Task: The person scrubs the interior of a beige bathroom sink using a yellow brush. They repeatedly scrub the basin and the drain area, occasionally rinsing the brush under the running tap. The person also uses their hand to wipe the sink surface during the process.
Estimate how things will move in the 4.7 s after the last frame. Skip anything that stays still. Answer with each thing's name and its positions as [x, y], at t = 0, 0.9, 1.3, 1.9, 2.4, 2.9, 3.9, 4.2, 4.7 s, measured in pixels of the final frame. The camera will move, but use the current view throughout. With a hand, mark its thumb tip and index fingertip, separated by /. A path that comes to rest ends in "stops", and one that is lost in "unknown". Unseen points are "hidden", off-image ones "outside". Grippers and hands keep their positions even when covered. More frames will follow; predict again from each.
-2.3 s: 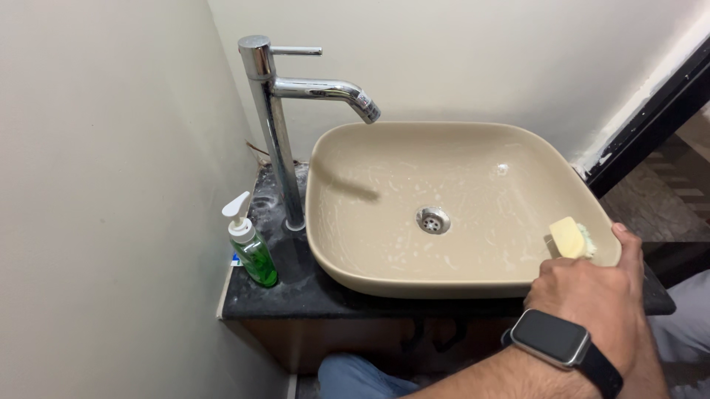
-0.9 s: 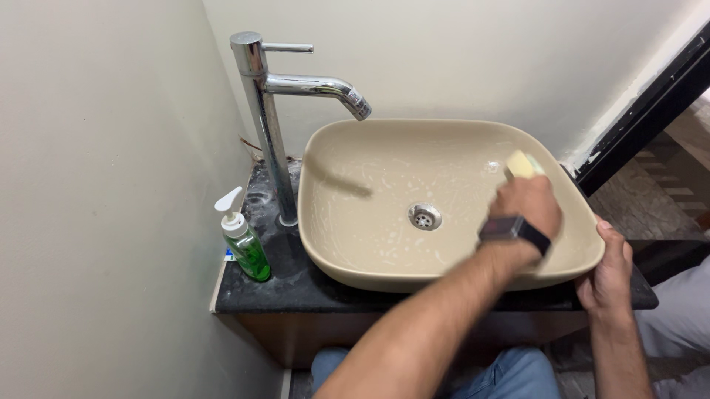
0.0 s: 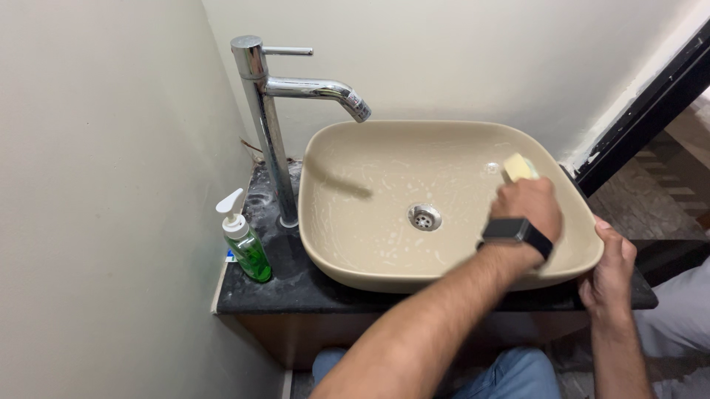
yellow scrub brush: [518, 171] [543, 222] [533, 192] [548, 236] [515, 232] [506, 229] [344, 141] [328, 134] [421, 217]
left hand: [543, 198]/[541, 202] [584, 279]/[571, 270] [571, 232]/[563, 230] [537, 266]/[538, 265] [482, 207]/[492, 206] [474, 202]/[487, 202] [361, 198]/[350, 190] [345, 192]/[335, 179] [440, 222]/[442, 204]

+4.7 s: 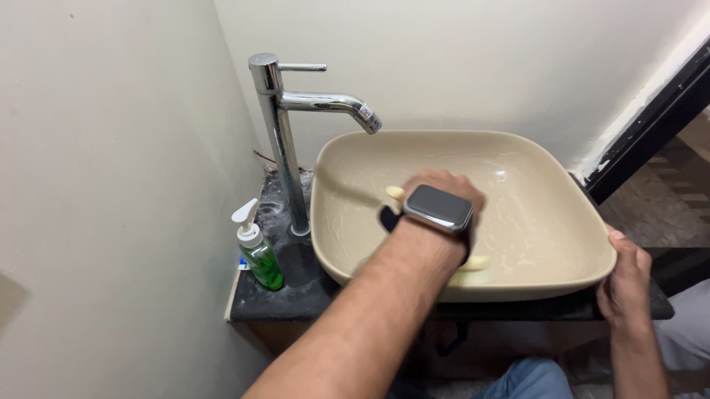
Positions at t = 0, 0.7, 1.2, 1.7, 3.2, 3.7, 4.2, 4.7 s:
yellow scrub brush: [433, 227] [362, 171] [365, 219] [364, 217] [378, 242] [532, 233] [444, 250] [339, 237]
left hand: [451, 232]/[453, 213] [366, 219]/[353, 209] [373, 200]/[359, 196] [366, 217]/[357, 207] [375, 228]/[368, 225] [591, 270]/[576, 245] [437, 257]/[447, 248] [363, 258]/[361, 248]

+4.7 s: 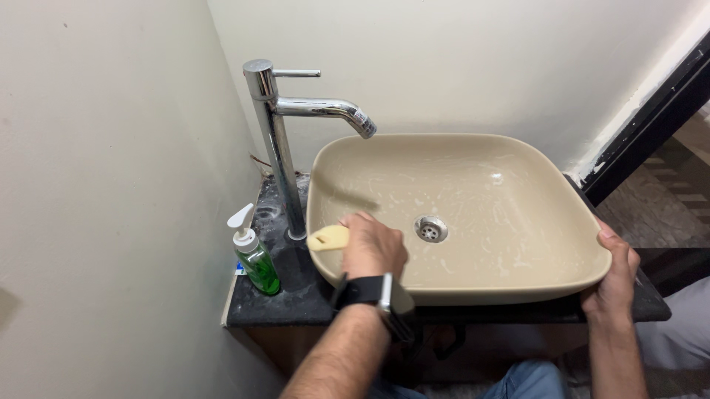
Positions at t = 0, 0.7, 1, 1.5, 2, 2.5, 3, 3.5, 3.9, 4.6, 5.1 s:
yellow scrub brush: [333, 237] [380, 223] [334, 170] [321, 171] [324, 220] [329, 215] [318, 194] [355, 170] [402, 218] [395, 209] [434, 213]
left hand: [356, 259]/[355, 248] [411, 259]/[404, 248] [354, 207]/[343, 205] [347, 198]/[341, 196] [366, 247]/[352, 239] [349, 236]/[341, 237] [347, 184]/[343, 182] [372, 204]/[371, 196] [438, 215]/[437, 204] [444, 215]/[444, 211] [479, 205]/[482, 207]
right hand: [605, 235]/[585, 213] [604, 234]/[589, 212] [601, 233]/[589, 212] [598, 232]/[586, 211] [654, 260]/[638, 233] [642, 321]/[592, 297] [568, 205]/[562, 183] [576, 206]/[571, 182] [578, 209]/[573, 186] [583, 212]/[580, 184] [583, 211]/[582, 183]

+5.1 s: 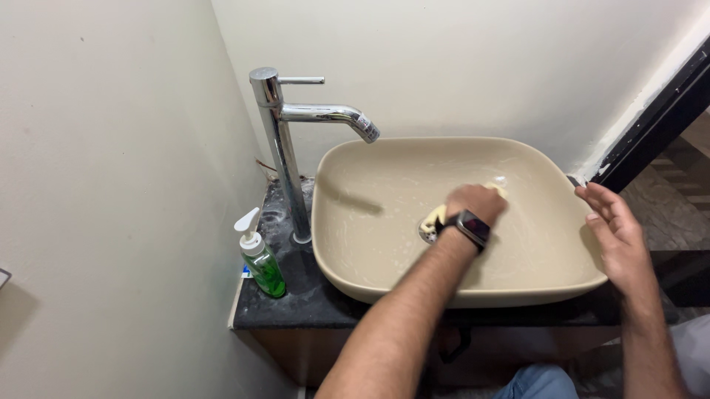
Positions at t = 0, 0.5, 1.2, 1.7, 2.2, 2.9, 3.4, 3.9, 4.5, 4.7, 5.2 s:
yellow scrub brush: [439, 215] [437, 176] [380, 199] [407, 176] [327, 190] [334, 202] [442, 202] [363, 178] [432, 199] [374, 206] [356, 231]
left hand: [484, 207]/[488, 209] [443, 199]/[447, 200] [423, 192]/[425, 188] [442, 186]/[448, 185] [368, 196]/[366, 196] [374, 194]/[376, 192] [487, 191]/[488, 193] [372, 201]/[375, 198] [472, 197]/[474, 197] [410, 200]/[411, 196] [386, 235]/[383, 224]

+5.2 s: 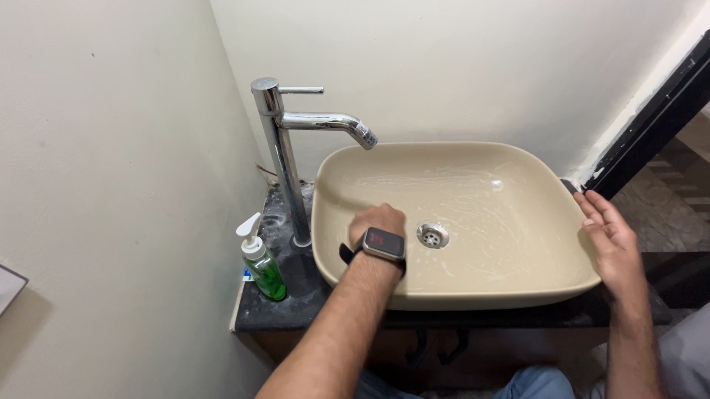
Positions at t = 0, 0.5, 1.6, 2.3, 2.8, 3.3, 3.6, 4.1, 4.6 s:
yellow scrub brush: [357, 235] [337, 239] [369, 207] [339, 218] [345, 204] [370, 183] [394, 182] [425, 187] [363, 200]
left hand: [386, 238]/[384, 227] [383, 207]/[383, 203] [411, 199]/[412, 196] [377, 198]/[379, 197] [390, 193]/[394, 191] [413, 186]/[414, 184] [437, 181]/[441, 181] [464, 182]/[469, 177] [407, 194]/[410, 192]

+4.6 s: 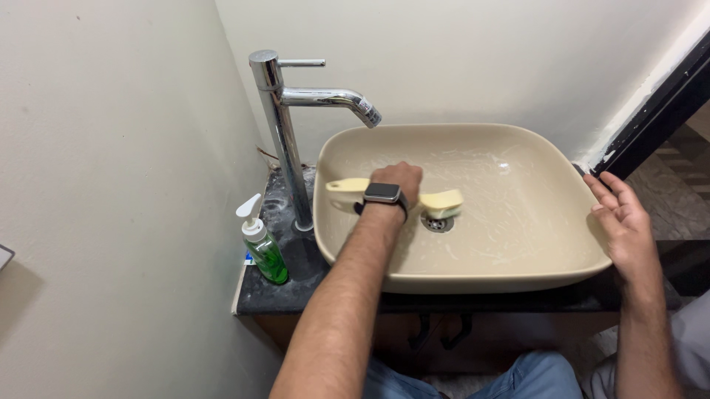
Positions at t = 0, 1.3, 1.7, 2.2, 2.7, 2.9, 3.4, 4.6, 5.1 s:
yellow scrub brush: [364, 186] [321, 247] [316, 248] [340, 226] [330, 246] [345, 234] [430, 241] [457, 195] [415, 217]
left hand: [410, 181]/[412, 178] [368, 226]/[368, 221] [372, 233]/[364, 233] [388, 212]/[385, 210] [388, 232]/[381, 236] [404, 231]/[398, 228] [452, 238]/[450, 229] [510, 193]/[508, 187] [466, 209]/[465, 203]
right hand: [599, 206]/[604, 174] [597, 205]/[603, 174] [597, 206]/[602, 175] [606, 202]/[619, 172] [662, 209]/[646, 184] [587, 184]/[581, 168] [577, 187]/[586, 167] stops

